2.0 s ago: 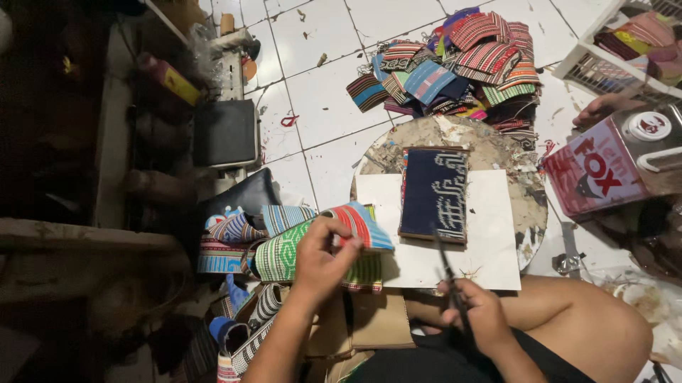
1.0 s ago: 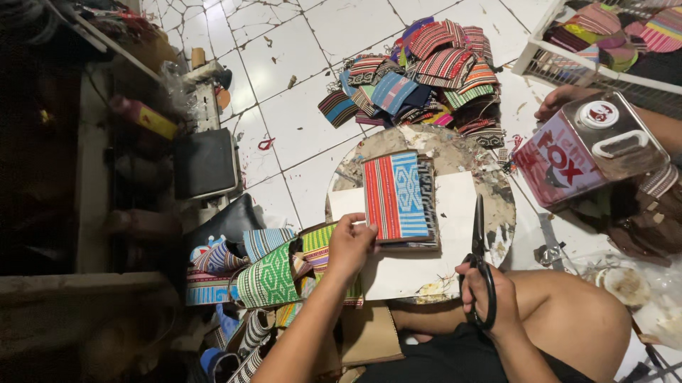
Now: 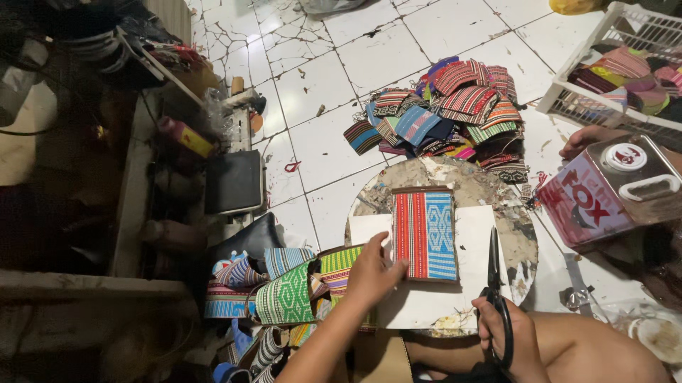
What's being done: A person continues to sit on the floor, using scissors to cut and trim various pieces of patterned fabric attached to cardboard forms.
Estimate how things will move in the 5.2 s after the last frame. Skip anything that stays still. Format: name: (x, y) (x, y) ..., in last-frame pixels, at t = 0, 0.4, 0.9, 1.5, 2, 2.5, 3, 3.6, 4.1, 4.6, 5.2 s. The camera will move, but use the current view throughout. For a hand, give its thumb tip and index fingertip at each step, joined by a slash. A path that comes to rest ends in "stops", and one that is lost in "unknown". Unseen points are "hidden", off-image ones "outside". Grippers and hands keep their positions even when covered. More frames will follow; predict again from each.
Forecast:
black scissors: (494, 296) (495, 294) (496, 292) (499, 294) (500, 294) (500, 294) (490, 301) (359, 365) (346, 342) (362, 335) (381, 340)
yellow-green striped fabric piece with purple band: (341, 274) (341, 274) (341, 274) (341, 274) (341, 274) (316, 301) (289, 322) (293, 347) (305, 336) (304, 335) (331, 289)
green and white patterned fabric piece: (286, 296) (286, 296) (286, 296) (286, 296) (300, 289) (272, 311) (255, 306) (279, 322) (300, 339) (295, 341) (289, 309)
left hand: (408, 260)/(386, 233) (433, 285)/(436, 241) (456, 245)/(443, 198) (432, 239)/(429, 224) (319, 289)/(302, 269) (267, 288)/(269, 281) (243, 321)/(248, 316) (282, 345)/(284, 337) (294, 325)/(290, 294) (294, 313)/(304, 303) (268, 289)/(275, 292)
right hand: (482, 301)/(473, 306) (483, 302)/(475, 305) (483, 300)/(475, 305) (481, 298)/(475, 307) (480, 298)/(476, 306) (481, 298)/(477, 304) (470, 311)/(472, 309) outside/(356, 382) (348, 371)/(347, 362) (359, 368)/(363, 346) (388, 375)/(371, 348)

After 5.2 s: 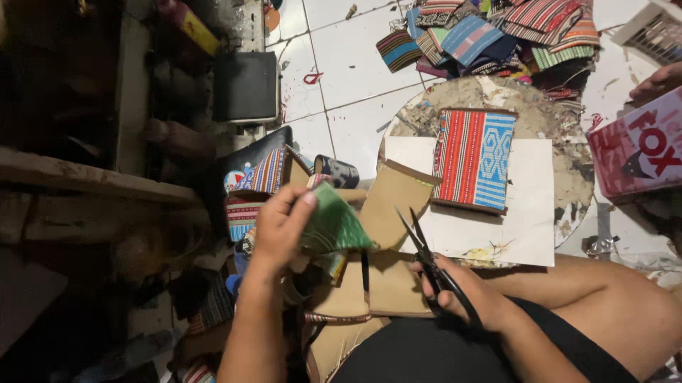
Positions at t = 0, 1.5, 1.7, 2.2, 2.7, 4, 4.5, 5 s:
black scissors: (428, 263) (404, 274) (402, 273) (450, 262) (575, 223) (574, 220) (566, 217) (522, 235)
yellow-green striped fabric piece with purple band: (396, 202) (392, 190) (393, 192) (400, 191) (436, 229) (482, 165) (492, 158) (477, 160)
green and white patterned fabric piece: (332, 221) (348, 269) (352, 269) (355, 243) (336, 185) stops
left hand: (311, 198)/(317, 202) (359, 240)/(363, 221) (362, 240)/(353, 251) (351, 223)/(362, 206) (395, 222)/(404, 212) (492, 113)/(509, 102) (483, 97)/(467, 79) (470, 213)/(451, 162)
right hand: (442, 295)/(411, 269) (400, 298)/(396, 284) (394, 299)/(400, 288) (467, 300)/(425, 260) (583, 240)/(533, 224) (556, 229)/(533, 225) (553, 220)/(530, 224) (508, 243)/(509, 263)

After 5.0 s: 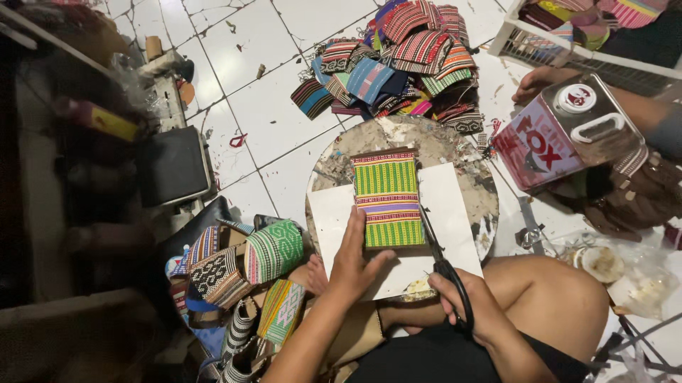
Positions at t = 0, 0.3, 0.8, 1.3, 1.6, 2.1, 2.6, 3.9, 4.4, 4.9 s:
black scissors: (441, 264) (450, 261) (455, 243) (458, 244) (459, 247) (460, 250) (462, 251) (372, 338) (380, 326) (393, 318)
brown striped fabric piece: (357, 332) (357, 332) (357, 332) (357, 332) (357, 332) (346, 339) (250, 313) (359, 313) (360, 313) (336, 286)
pink striped fabric piece with tan backing: hidden hidden (290, 352) (290, 352) (300, 370) outside outside (304, 369) (311, 367) (299, 348)
left hand: (391, 254)/(362, 210) (390, 250)/(369, 212) (282, 242)/(273, 222) (294, 318)/(270, 285) (322, 314)/(312, 298) (301, 338)/(295, 339) outside/(181, 382) (316, 318)/(321, 293) (318, 311)/(326, 287) (296, 292)/(294, 258)
right hand: (431, 275)/(437, 293) (435, 268)/(445, 289) (437, 254)/(436, 256) (441, 255)/(439, 257) (442, 256)/(441, 257) (441, 258)/(440, 260) (440, 259)/(440, 260) (385, 381)/(380, 357) (395, 367)/(384, 341) (407, 354)/(390, 330)

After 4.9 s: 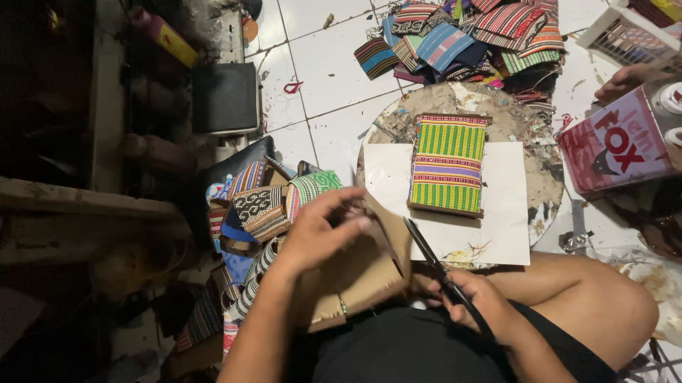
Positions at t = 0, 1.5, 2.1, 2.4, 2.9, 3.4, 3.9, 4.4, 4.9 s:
black scissors: (441, 277) (433, 282) (438, 280) (436, 281) (438, 288) (533, 220) (549, 216) (562, 222) (562, 222)
brown striped fabric piece: (386, 236) (366, 203) (378, 200) (378, 200) (383, 210) (384, 210) (335, 188) (334, 200) (333, 201)
pink striped fabric piece with tan backing: (364, 271) (315, 256) (317, 258) (318, 255) (318, 253) (414, 264) stops
fabric piece with tan backing: (318, 298) hidden hidden hidden hidden (369, 274) stops
left hand: (364, 223)/(364, 192) (386, 260)/(408, 216) (388, 257)/(412, 213) (401, 256)/(414, 221) (406, 256)/(412, 239) (346, 218)/(350, 205) (296, 171)/(301, 157) (313, 195)/(317, 184) (311, 201)/(314, 196)
right hand: (455, 310)/(432, 290) (457, 317)/(424, 303) (434, 317)/(432, 294) (434, 320)/(432, 296) (434, 331)/(431, 296) (520, 240)/(545, 237) (478, 196)/(505, 180) (449, 163)/(495, 148) (448, 161)/(493, 134)

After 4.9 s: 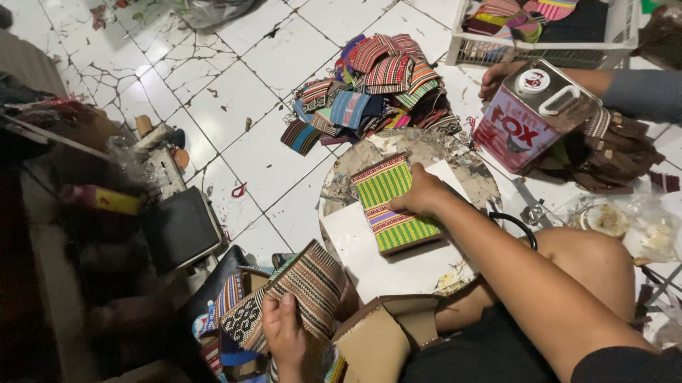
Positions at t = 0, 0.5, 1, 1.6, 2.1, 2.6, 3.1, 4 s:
black scissors: (509, 227) (509, 227) (509, 227) (509, 227) (509, 227) (477, 233) (486, 291) (418, 349)
yellow-green striped fabric piece with purple band: (395, 205) (398, 194) (438, 157) (433, 159) stops
brown striped fabric piece: (309, 287) (327, 269) (355, 240) (364, 201) (360, 194) (358, 199) stops
pink striped fabric piece with tan backing: (410, 317) (410, 317) (410, 317) (410, 317) (410, 317) (410, 317) (405, 309) (396, 308)
fabric piece with tan backing: (371, 346) (371, 346) (371, 346) (371, 346) (371, 346) (371, 346) (370, 368) (367, 374)
left hand: (289, 298)/(290, 291) (300, 269)/(307, 271) (325, 221)/(333, 227) (346, 200)/(320, 188) (379, 226)/(349, 190) (364, 265)/(358, 266) (361, 308)/(364, 313) (364, 333)/(363, 292)
right hand: (389, 207)/(413, 168) (398, 186)/(410, 141) (437, 151)/(448, 115) (441, 157)/(461, 123) (506, 231)/(508, 227) (503, 266)/(517, 258) (511, 326)/(499, 307) (469, 379)/(440, 360)

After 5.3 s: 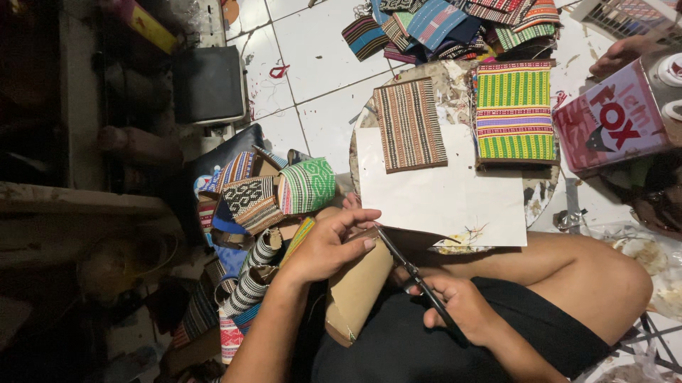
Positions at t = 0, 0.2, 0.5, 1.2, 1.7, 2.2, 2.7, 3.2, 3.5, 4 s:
black scissors: (416, 277) (418, 277) (477, 248) (480, 255) (480, 254) (482, 253) (497, 249) (447, 283) (444, 278) (453, 280)
pink striped fabric piece with tan backing: (410, 243) (410, 243) (396, 243) (385, 257) (378, 266) (382, 263) (395, 205) (396, 192) (408, 198) (424, 209)
fabric piece with tan backing: (357, 287) (357, 288) (329, 291) (319, 272) (310, 279) (299, 273) (377, 293) (377, 283) (378, 288) (375, 290)
left hand: (371, 243)/(377, 215) (368, 243)/(375, 216) (328, 234)/(329, 213) (386, 311)/(361, 280) (364, 300)/(364, 300) (350, 300)/(357, 292) (378, 257)/(382, 253) (389, 238)/(402, 203) (393, 246)/(415, 211) (400, 254)/(428, 228)
right hand: (422, 320)/(413, 293) (421, 323)/(415, 293) (469, 275)/(459, 259) (475, 281)/(461, 263) (477, 280)/(462, 263) (476, 274)/(464, 262) (490, 276)/(472, 255) (450, 334)/(429, 287) (455, 324)/(427, 274) (485, 333)/(439, 293)

